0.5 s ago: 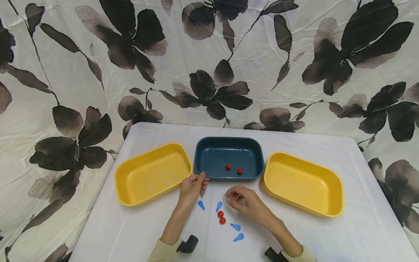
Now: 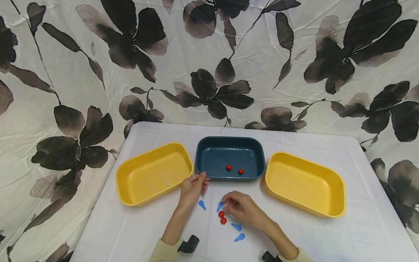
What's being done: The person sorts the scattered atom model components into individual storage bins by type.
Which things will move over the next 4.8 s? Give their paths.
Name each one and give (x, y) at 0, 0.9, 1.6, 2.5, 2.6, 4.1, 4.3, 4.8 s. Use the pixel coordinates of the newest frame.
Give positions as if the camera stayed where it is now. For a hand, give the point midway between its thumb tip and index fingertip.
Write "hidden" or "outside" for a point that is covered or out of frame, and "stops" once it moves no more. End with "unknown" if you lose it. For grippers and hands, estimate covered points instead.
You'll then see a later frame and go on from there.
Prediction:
small red ball: (221, 214) (222, 214) (227, 196) (230, 176) (231, 174) (228, 171) stops
right hand: (217, 204) (213, 212) (219, 197) (222, 177) (222, 174) stops

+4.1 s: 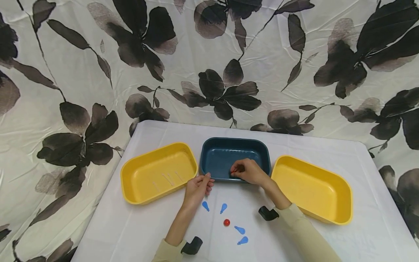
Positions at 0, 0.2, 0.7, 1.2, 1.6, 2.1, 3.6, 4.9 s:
small red ball: (227, 223) (227, 223) (227, 223) (227, 223) (227, 223) (227, 223) (227, 223) (229, 211)
right hand: (226, 172) (225, 173) (224, 175) (225, 173) (229, 173) (234, 172) (222, 209) (221, 211)

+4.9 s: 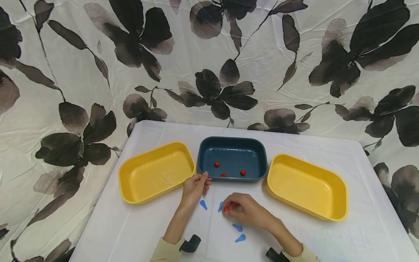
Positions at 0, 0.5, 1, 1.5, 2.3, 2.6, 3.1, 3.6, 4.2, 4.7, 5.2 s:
small red ball: (227, 209) (228, 196) (231, 184) (233, 174) (235, 164) (233, 163) (232, 168) stops
right hand: (219, 209) (220, 197) (223, 185) (225, 175) (227, 164) (226, 163) (225, 167) (224, 169) (230, 166) (237, 166) (245, 164)

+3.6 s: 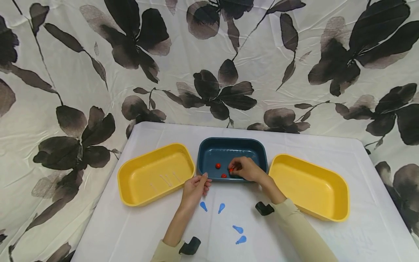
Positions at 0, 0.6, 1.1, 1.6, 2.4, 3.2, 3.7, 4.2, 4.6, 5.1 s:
left hand: (203, 176) (203, 176) (203, 176) (203, 177) (200, 186) (197, 197) (197, 199) (200, 202) stops
right hand: (224, 170) (230, 167) (236, 167) (244, 165) (265, 163) (287, 166) (301, 166) (311, 167) (322, 168) (331, 171)

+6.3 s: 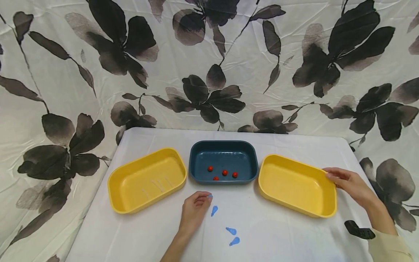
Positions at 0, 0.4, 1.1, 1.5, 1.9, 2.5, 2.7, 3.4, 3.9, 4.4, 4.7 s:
blue teardrop piece: (210, 196) (216, 191) (228, 182) (238, 180) (246, 176) (260, 171) (263, 170) (275, 172) hidden hidden hidden
left hand: (206, 195) (211, 189) (224, 179) (232, 178) (241, 175) (255, 170) (259, 168) (271, 171) (277, 177) (276, 182) (275, 184)

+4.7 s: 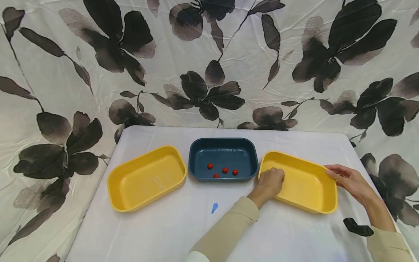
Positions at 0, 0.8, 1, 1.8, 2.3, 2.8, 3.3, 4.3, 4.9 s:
left hand: (275, 181) (277, 177) (274, 176) (263, 181) (251, 182) (238, 186) (226, 191) (210, 202) (211, 206)

